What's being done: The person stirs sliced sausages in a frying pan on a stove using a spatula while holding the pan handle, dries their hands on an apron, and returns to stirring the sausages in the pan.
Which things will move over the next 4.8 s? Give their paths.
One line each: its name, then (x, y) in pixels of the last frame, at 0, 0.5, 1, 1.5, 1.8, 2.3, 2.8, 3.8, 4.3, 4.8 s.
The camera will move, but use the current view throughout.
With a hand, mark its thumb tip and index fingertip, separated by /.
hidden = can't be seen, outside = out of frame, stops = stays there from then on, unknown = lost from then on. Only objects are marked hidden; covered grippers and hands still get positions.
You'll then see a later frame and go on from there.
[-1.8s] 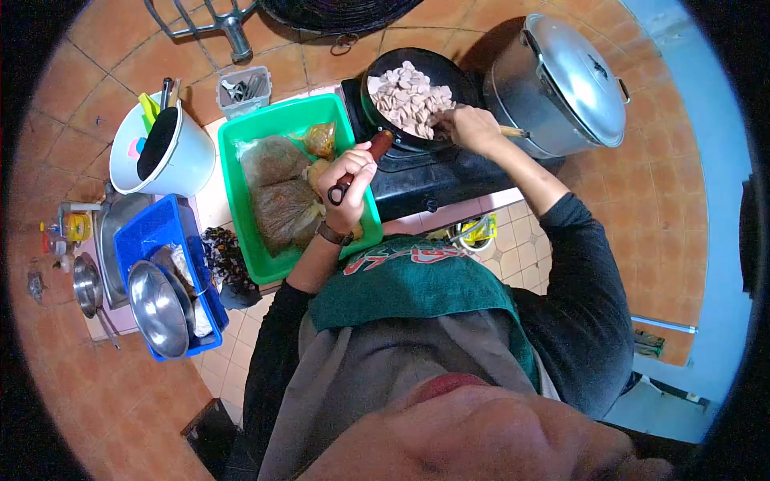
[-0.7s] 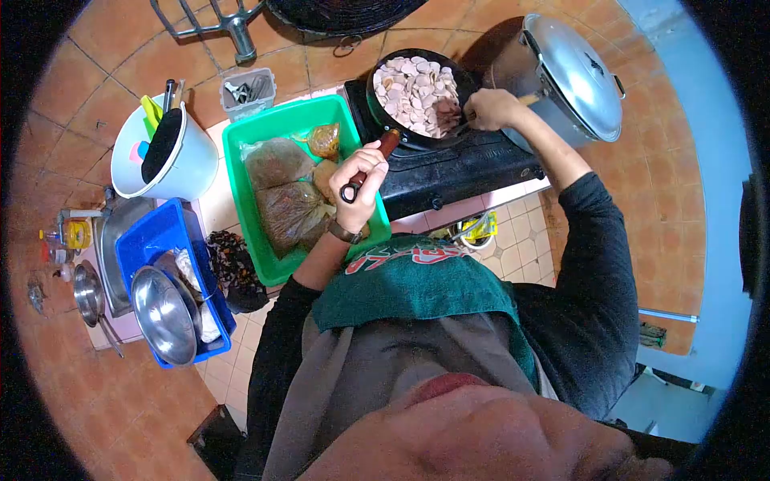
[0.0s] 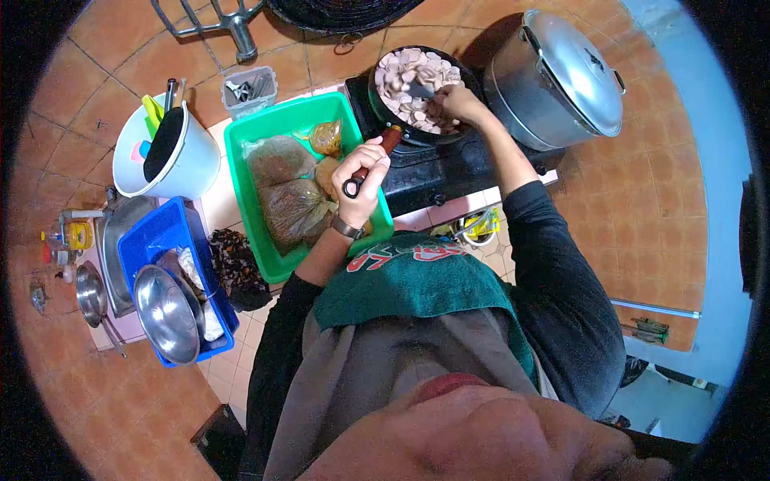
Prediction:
spatula with wooden handle: (443, 100) (476, 82) (464, 107) (481, 97) (466, 118) (493, 98) (456, 117) (456, 96) (498, 87) (475, 104)
right hand: (434, 98)/(437, 97) (475, 82)/(476, 81) (452, 106)/(446, 102) (473, 91)/(473, 88) (457, 119)/(457, 117) (482, 102)/(478, 99) (435, 117)/(431, 113) (449, 97)/(449, 92) (485, 85)/(480, 80) (458, 111)/(445, 100)

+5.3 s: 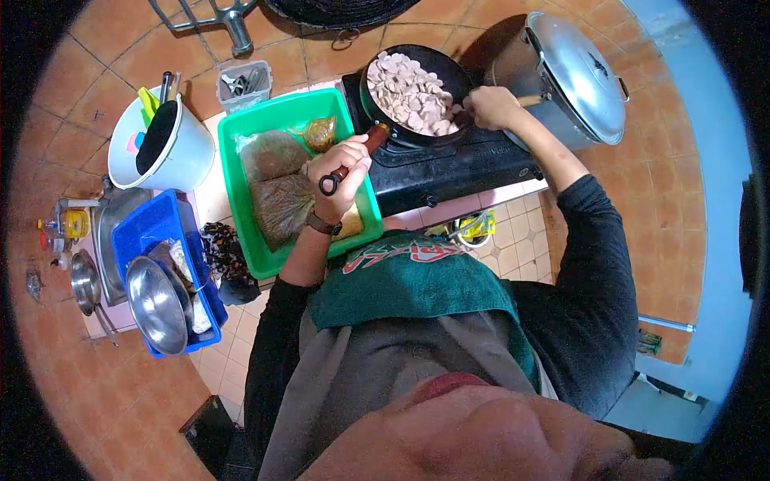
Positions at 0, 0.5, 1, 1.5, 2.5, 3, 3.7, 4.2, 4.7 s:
spatula with wooden handle: (490, 108) (455, 109) (500, 93) (426, 119) (473, 92) (471, 114) (475, 103) (491, 103) (452, 112)
right hand: (479, 114)/(475, 110) (437, 106)/(438, 101) (487, 94)/(493, 93) (414, 123)/(413, 117) (463, 89)/(466, 86) (455, 111)/(457, 108) (463, 104)/(461, 96) (485, 112)/(480, 109) (430, 112)/(430, 106)

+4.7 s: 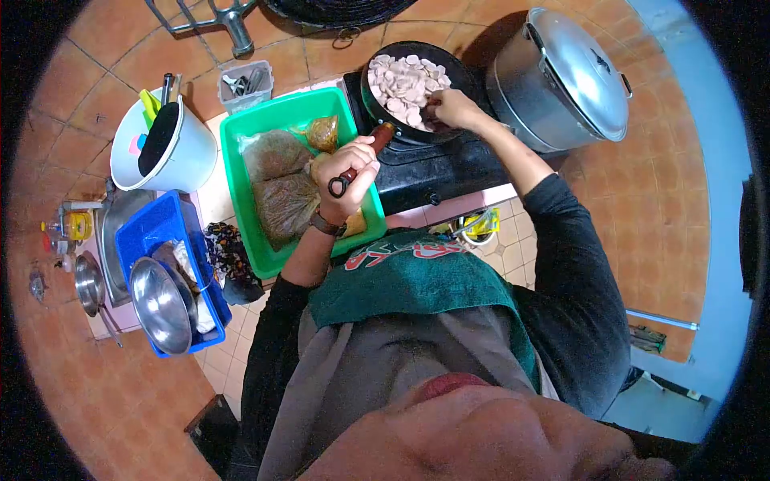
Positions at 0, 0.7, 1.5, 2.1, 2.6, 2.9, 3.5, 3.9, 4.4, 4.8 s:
black frying pan with brown handle: (417, 93) (408, 92) (388, 91) (402, 88) (420, 89) (424, 91) (422, 90) (417, 91) (416, 93) (410, 93)
spatula with wooden handle: (455, 109) (499, 102) (449, 95) (456, 99) (453, 68) (460, 111) (487, 102) (459, 110) (460, 82) (484, 105)
right hand: (432, 110)/(432, 104) (486, 113)/(485, 107) (445, 96)/(451, 105) (446, 100)/(449, 97) (435, 74)/(438, 70) (446, 115)/(445, 107) (480, 109)/(476, 107) (439, 113)/(438, 106) (458, 82)/(463, 89) (473, 106)/(475, 105)

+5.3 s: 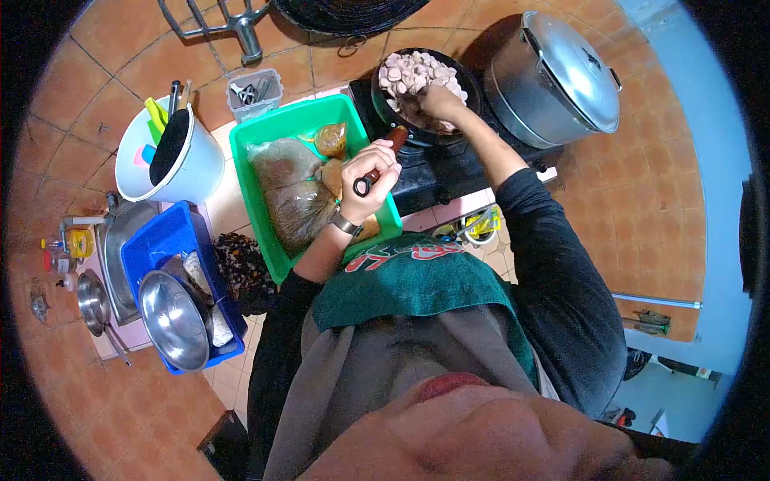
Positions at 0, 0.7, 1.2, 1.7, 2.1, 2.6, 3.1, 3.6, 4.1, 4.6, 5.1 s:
black frying pan with brown handle: (426, 96) (428, 95) (432, 93) (438, 91) (441, 92) (434, 92) stops
spatula with wooden handle: (436, 102) (461, 87) (491, 103) (476, 97) (493, 83) (456, 113) (454, 100) (459, 110) (485, 87) (487, 76) (455, 118)
sliced sausages: (419, 81) (418, 91) (420, 91) (415, 94) (422, 96) (413, 92) (417, 94) (417, 89) (419, 93) (420, 94) (412, 89)
right hand: (420, 103)/(424, 101) (451, 87)/(456, 81) (475, 101)/(470, 92) (458, 104)/(447, 91) (480, 87)/(476, 84) (434, 114)/(437, 110) (448, 97)/(450, 106) (448, 112)/(446, 103) (471, 83)/(468, 80) (475, 81)/(474, 75) (440, 124)/(432, 120)

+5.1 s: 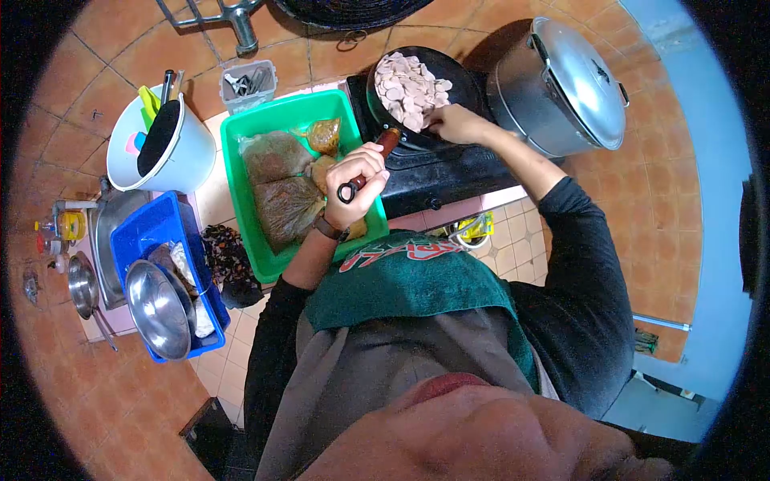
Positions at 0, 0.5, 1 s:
spatula with wooden handle: (452, 123) (427, 101) (461, 92)
right hand: (435, 128)/(428, 123) (426, 102)/(428, 112) (460, 89)/(461, 100)

